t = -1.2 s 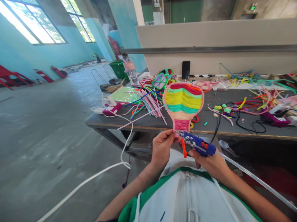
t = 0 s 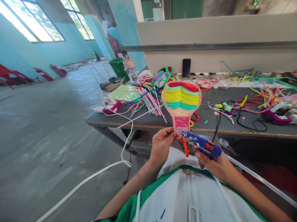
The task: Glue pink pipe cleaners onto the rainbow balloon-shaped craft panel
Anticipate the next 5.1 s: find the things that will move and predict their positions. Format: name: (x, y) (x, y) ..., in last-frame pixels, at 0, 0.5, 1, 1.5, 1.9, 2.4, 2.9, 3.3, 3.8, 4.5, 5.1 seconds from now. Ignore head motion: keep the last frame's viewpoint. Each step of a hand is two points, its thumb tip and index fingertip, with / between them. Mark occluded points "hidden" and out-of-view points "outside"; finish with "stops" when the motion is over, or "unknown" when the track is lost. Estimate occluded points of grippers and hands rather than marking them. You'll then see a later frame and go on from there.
rainbow balloon-shaped craft panel with orange handle: (181, 107) (183, 106) (184, 106) (185, 107) (188, 110) (193, 110) (193, 110) (192, 112) (187, 109) (186, 108) (189, 106)
blue hot glue gun: (203, 145) (203, 147) (202, 147) (203, 146) (205, 144) (207, 143) (211, 143) (208, 142) (202, 145) (200, 146) (216, 139)
left hand: (177, 132)/(176, 129) (177, 132)/(177, 129) (178, 133)/(177, 129) (178, 134)/(178, 130) (180, 136)/(180, 132) (181, 138)/(181, 134) (181, 139)/(181, 134) (181, 139)/(182, 134) (179, 135)/(179, 132) stops
right hand: (195, 151)/(194, 151) (194, 153)/(196, 156) (194, 153)/(200, 163) (194, 152)/(201, 164) (196, 151)/(203, 162) (197, 149)/(206, 166) (199, 149)/(208, 167) (197, 147)/(206, 166) (194, 152)/(202, 165) (193, 153)/(202, 164) (204, 148)/(214, 163)

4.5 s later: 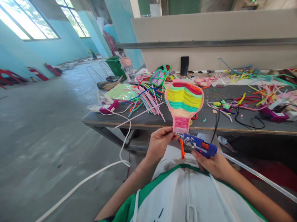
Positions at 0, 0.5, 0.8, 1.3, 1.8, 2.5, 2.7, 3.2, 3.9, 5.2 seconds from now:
rainbow balloon-shaped craft panel with orange handle: (184, 106) (187, 105) (194, 125) (205, 143) (198, 140) (197, 138) (196, 138) (195, 140) (196, 138) (198, 138)
blue hot glue gun: (199, 145) (215, 137) (226, 133) (198, 123) (189, 123) (191, 119) (193, 117) (191, 122) (192, 121) (198, 113)
left hand: (176, 133)/(175, 129) (175, 133)/(176, 130) (181, 144)/(183, 141) (191, 150)/(192, 150) (188, 152)/(189, 152) (185, 151)/(188, 150) (185, 152)/(187, 150) stops
right hand: (192, 151)/(201, 163) (203, 147)/(213, 161) (222, 148)/(234, 153) (204, 135)/(213, 131) (193, 134)/(207, 127) (196, 130)/(213, 123) (199, 128)/(215, 122) (196, 132)/(208, 126) (197, 130)/(212, 124) (205, 121)/(217, 116)

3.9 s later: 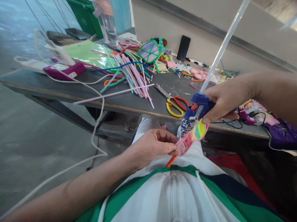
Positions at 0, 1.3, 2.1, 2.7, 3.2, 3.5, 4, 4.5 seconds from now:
blue hot glue gun: (195, 113) (201, 105) (191, 112) (188, 116) (192, 115) (193, 113) (193, 113) (197, 110)
right hand: (201, 124)/(219, 120) (209, 116)/(222, 112) (198, 125)/(213, 119) (197, 132)/(208, 125) (201, 127)/(214, 122) (199, 121)/(209, 116) (201, 125)/(214, 121) (204, 122)/(218, 118)

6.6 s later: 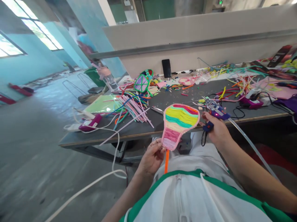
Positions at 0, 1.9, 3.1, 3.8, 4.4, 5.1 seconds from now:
rainbow balloon-shaped craft panel with orange handle: (178, 123) (179, 113) (177, 116) (170, 118) (171, 123) (172, 127)
blue hot glue gun: (216, 113) (198, 124) (193, 129) (195, 115) (199, 115) (198, 119)
left hand: (163, 143)/(162, 140) (173, 136)/(172, 133) (169, 133)/(172, 135) (154, 131)/(149, 123) (171, 139)/(176, 138) (178, 146)/(183, 147)
right hand: (206, 114)/(207, 113) (182, 131)/(181, 131) (181, 135)/(183, 137) (185, 130)/(185, 126) (192, 133)/(191, 126) (193, 137)/(190, 129)

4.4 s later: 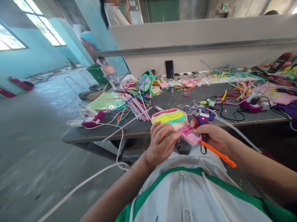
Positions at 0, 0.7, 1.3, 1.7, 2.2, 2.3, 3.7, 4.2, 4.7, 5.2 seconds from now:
rainbow balloon-shaped craft panel with orange handle: (174, 122) (175, 126) (178, 129) (177, 130) (177, 132) (177, 132) (178, 132) (178, 133) (181, 132) (190, 136)
blue hot glue gun: (202, 115) (202, 119) (203, 122) (202, 121) (200, 123) (199, 123) (201, 123) (200, 123) (201, 123) (205, 120)
left hand: (174, 137)/(179, 136) (181, 144)/(186, 145) (181, 149)/(183, 149) (185, 149)/(187, 149) (185, 150)/(192, 151) (184, 151)/(191, 153) (183, 149)/(187, 149) (184, 146)/(188, 147) (186, 145)/(191, 143) (186, 142)/(189, 142)
right hand: (195, 132)/(194, 126) (196, 136)/(193, 128) (198, 138)/(196, 131) (198, 141)/(194, 132) (197, 142)/(193, 134) (196, 142)/(193, 134) (198, 142)/(193, 134) (198, 143)/(192, 137) (198, 142)/(192, 137) (197, 130)/(193, 135)

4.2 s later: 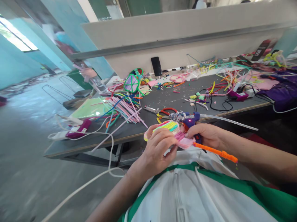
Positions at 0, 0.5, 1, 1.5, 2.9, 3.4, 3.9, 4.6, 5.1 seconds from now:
rainbow balloon-shaped craft panel with orange handle: (167, 131) (170, 131) (179, 133) (172, 140) (168, 108) (164, 107) (161, 109) (157, 119) (156, 117)
blue hot glue gun: (188, 119) (188, 118) (192, 115) (202, 114) (218, 111) (194, 106) (195, 102) (206, 116) (203, 113)
left hand: (174, 144)/(177, 145) (175, 143)/(179, 140) (175, 140)/(177, 139) (169, 133)/(170, 133) (168, 112)/(168, 110) (165, 114)/(166, 110) (164, 119)/(163, 111) (150, 137)/(152, 139) (165, 125)/(164, 121)
right hand: (187, 139)/(182, 134) (188, 138)/(181, 134) (185, 127)/(182, 132) (195, 125)/(196, 127) (200, 123)/(202, 129) (186, 115)/(188, 103) (178, 110)/(179, 107) (191, 122)/(193, 124) (186, 119)/(189, 119)

